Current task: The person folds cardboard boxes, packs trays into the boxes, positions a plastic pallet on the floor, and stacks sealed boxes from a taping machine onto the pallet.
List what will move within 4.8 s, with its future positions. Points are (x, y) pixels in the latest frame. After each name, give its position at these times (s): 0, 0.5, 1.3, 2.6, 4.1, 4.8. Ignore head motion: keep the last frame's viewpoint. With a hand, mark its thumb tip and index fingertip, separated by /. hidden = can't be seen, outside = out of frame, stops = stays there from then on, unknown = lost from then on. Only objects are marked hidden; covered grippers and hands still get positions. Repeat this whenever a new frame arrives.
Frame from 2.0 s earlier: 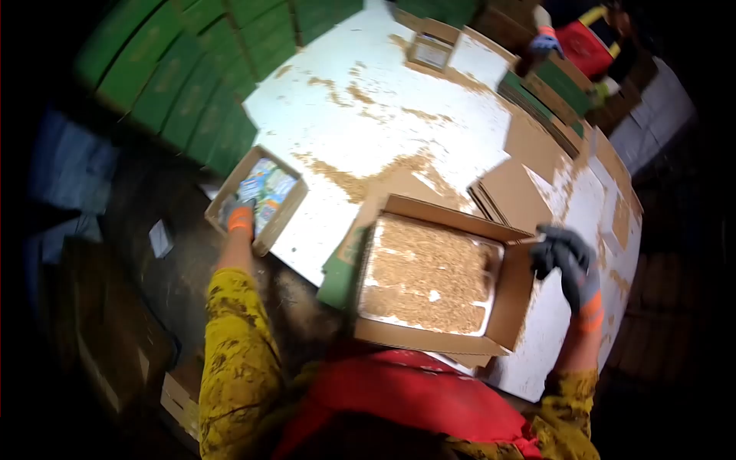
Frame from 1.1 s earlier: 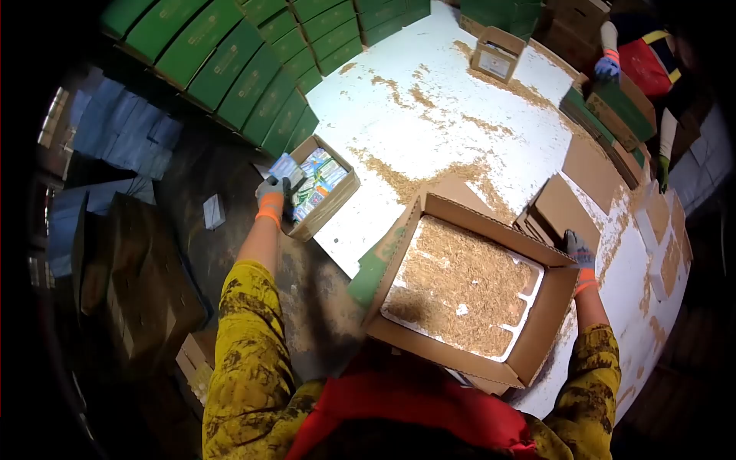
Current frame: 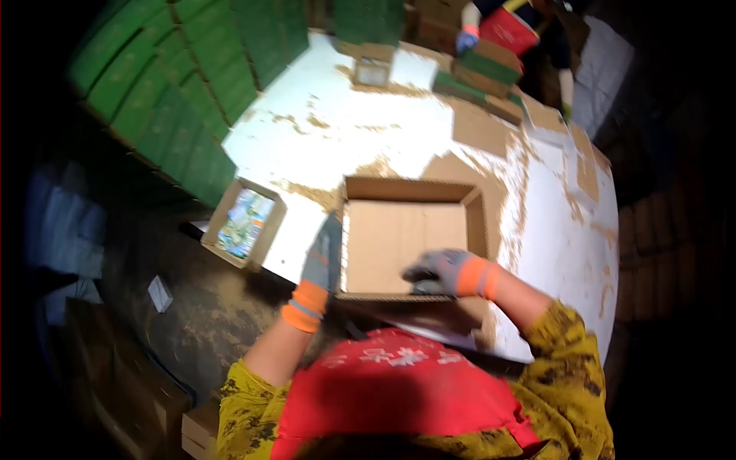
green and brown cardboard box: (411, 242) (406, 239) (377, 28) hidden hidden hidden
left hand: (333, 227)/(342, 215) (377, 259)/(343, 233) unknown
right hand: (421, 284)/(414, 271) (442, 247)/(453, 225) (458, 102)/(420, 75) unknown

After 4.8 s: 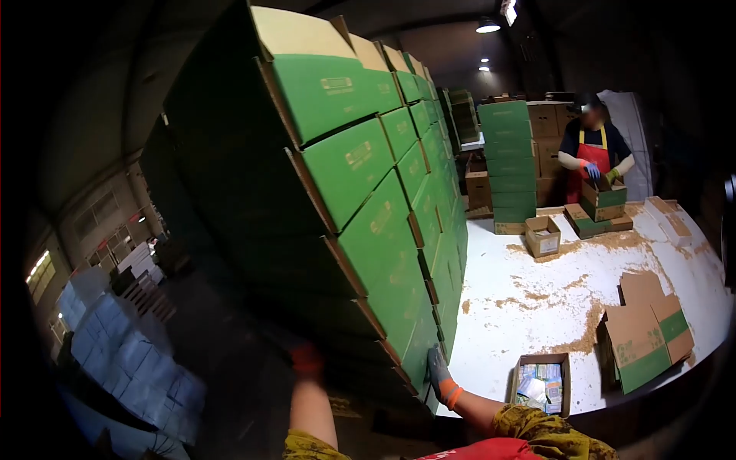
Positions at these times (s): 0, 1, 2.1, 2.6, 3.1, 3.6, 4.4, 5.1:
green and brown cardboard box: (305, 86) (303, 80) hidden hidden hidden hidden (517, 67) (517, 67)
green and brown cardboard box: (647, 342) (647, 342) (647, 342) (647, 342) (658, 340) (674, 294) (695, 289) (681, 295)
left hand: (289, 326)/(277, 318) (289, 323)/(275, 315) (283, 326)/(266, 316) (555, 413)/(544, 399) (613, 351)/(597, 356) (651, 294)/(639, 292) (679, 275)/(673, 275) (670, 273)/(671, 287)
right hand: (427, 363)/(429, 348) (317, 72)/(313, 50) (473, 339)/(471, 302) (625, 407)/(623, 389) (696, 325)/(697, 319) (699, 295)/(697, 292) (711, 292)/(708, 276) (696, 299)/(690, 288)

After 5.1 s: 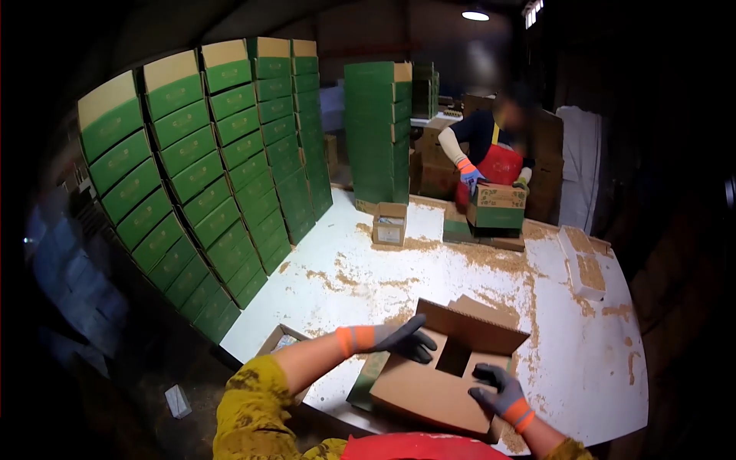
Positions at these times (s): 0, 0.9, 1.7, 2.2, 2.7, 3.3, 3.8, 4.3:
green and brown cardboard box: (446, 368) (454, 357) (403, 400) (389, 394) (411, 383) (432, 374) (452, 377) (457, 395)
white foam tray with husks: (583, 262) (583, 262) (541, 310) (524, 322) (513, 349) (532, 346) (538, 335) (475, 374)
left hand: (424, 330)/(433, 348) (365, 321)/(392, 329) (380, 353)/(369, 344) (372, 361)/(357, 340) (398, 354)/(380, 334) (404, 346)/(391, 332) (421, 331)/(410, 331) (414, 337)/(412, 333)
right hand: (473, 391)/(479, 370) (513, 374)/(520, 366) (568, 308)/(574, 292) (557, 303)/(559, 301) (546, 361)/(553, 353) (558, 354)/(565, 350) (581, 364)/(583, 345) (510, 363)/(519, 342)

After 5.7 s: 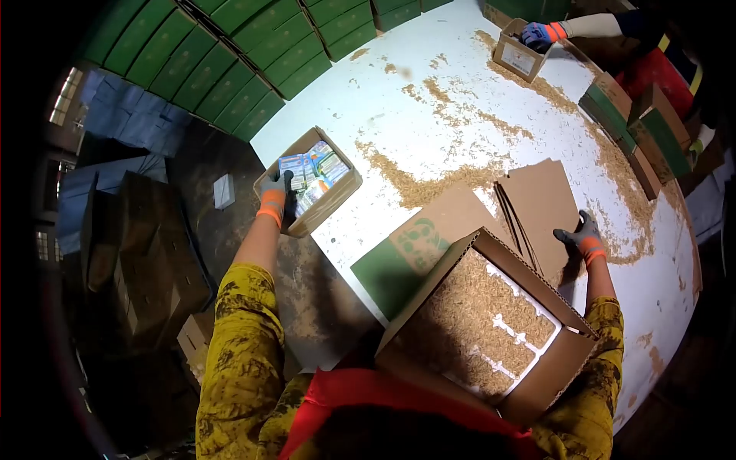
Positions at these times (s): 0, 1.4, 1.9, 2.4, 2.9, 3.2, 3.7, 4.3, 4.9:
green and brown cardboard box: (489, 328) (497, 321) (496, 317) (484, 311) (512, 308) (520, 302) (528, 255) (419, 189) (373, 113)
small cardboard box of leaflets: (308, 181) (308, 181) (308, 181) (308, 181) (308, 181) (308, 181) (310, 185) (314, 186) (290, 164)
brown cardboard sheet: (543, 213) (479, 352) (488, 356) (488, 356) (523, 365) (541, 369) (468, 267) (364, 145) (331, 87)
left hand: (290, 172)/(285, 171) (421, 309)/(447, 280) (424, 306)/(444, 272) (443, 315)/(430, 267) (469, 371)/(447, 285) (420, 326)/(436, 293) (273, 182)/(266, 170) (271, 170)/(274, 165) (250, 160)/(252, 156)
right hand: (559, 235)/(583, 214) (483, 410)/(486, 393) (564, 412)/(579, 400) (549, 383)/(587, 351) (538, 393)/(549, 358) (559, 395)/(550, 368) (521, 336)/(503, 307) (401, 242)/(385, 225) (349, 152)/(386, 140)

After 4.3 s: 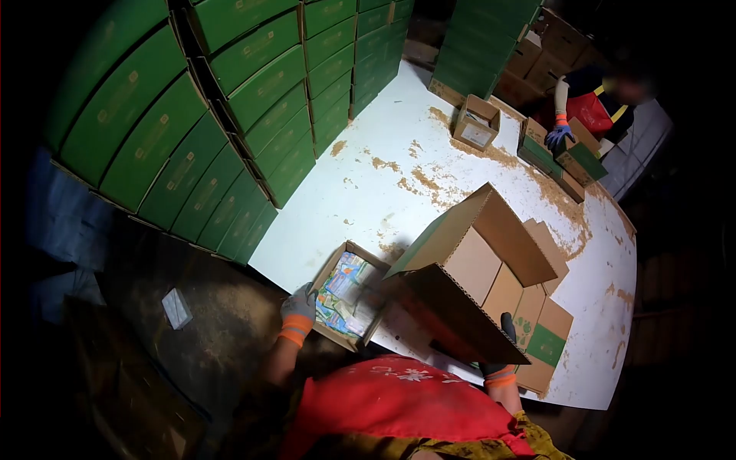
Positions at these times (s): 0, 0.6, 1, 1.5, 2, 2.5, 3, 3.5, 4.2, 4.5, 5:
green and brown cardboard box: (471, 276) (421, 221) (370, 180) (362, 183) stops
small cardboard box of leaflets: (348, 294) (302, 275) (306, 273) (308, 265) stops
brown cardboard sheet: (471, 264) (408, 211) (360, 171) (349, 170) stops
stack of flattened green and brown boxes: (535, 339) (535, 339) (535, 339) (535, 339) (551, 339) (565, 362) (554, 429) outside outside hidden hidden
flattened green and brown box: hidden hidden hidden hidden hidden hidden hidden hidden outside outside (558, 434)
left hand: (312, 293)/(307, 285) (265, 283)/(263, 277) (268, 283)/(265, 278) (379, 288)/(374, 264) (485, 312)/(474, 311) (478, 324)/(472, 327) (530, 350)/(521, 351) outside outside outside (563, 404)/(555, 400)
right hand: (505, 317)/(485, 311) (451, 270)/(465, 252) (406, 199)/(417, 197) (515, 321)/(519, 309) (551, 354)/(551, 351) (560, 363)/(550, 356) (530, 430)/(525, 423) outside outside outside (568, 453)/(573, 446)

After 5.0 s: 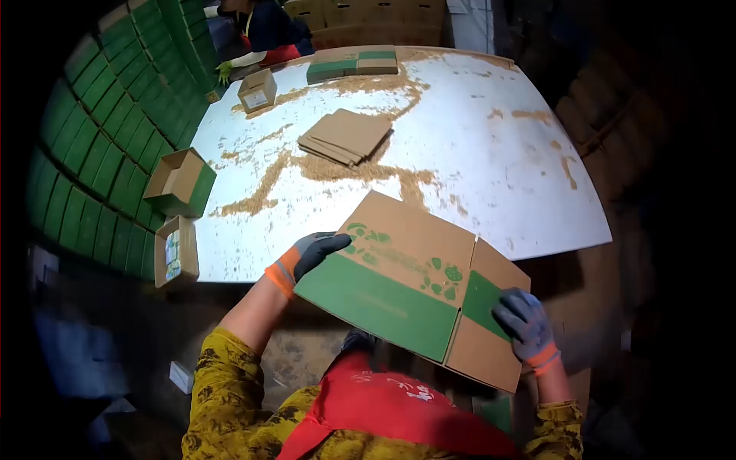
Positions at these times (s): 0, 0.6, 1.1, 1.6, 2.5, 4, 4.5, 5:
green and brown cardboard box: (181, 184) (181, 184) (181, 184) (181, 184) (181, 184) (204, 115) (203, 94) (203, 94)
brown cardboard sheet: (171, 182) (171, 182) (171, 182) (171, 182) (171, 182) (197, 112) (199, 92) (199, 92)
flattened green and brown box: (416, 290) (431, 78) (366, 102) (249, 176) (417, 197) (400, 141) (213, 160) (288, 84)
stack of brown cardboard sheets: (346, 138) (344, 137) (319, 126) (208, 207) (243, 244) (256, 154) stops
left hand: (346, 233)/(357, 237) (306, 143)/(309, 155) (313, 123)/(308, 130) (199, 252)/(191, 254) (234, 256)/(238, 253) (205, 126)/(195, 133) (214, 204)/(205, 204) (260, 168)/(255, 157)
right hand: (510, 322)/(502, 304) (453, 127)/(459, 124) (401, 136)/(400, 130) (279, 208)/(286, 206) (440, 277)/(442, 274) (398, 210)/(403, 203) (240, 179)/(243, 178) (283, 123)/(289, 119)

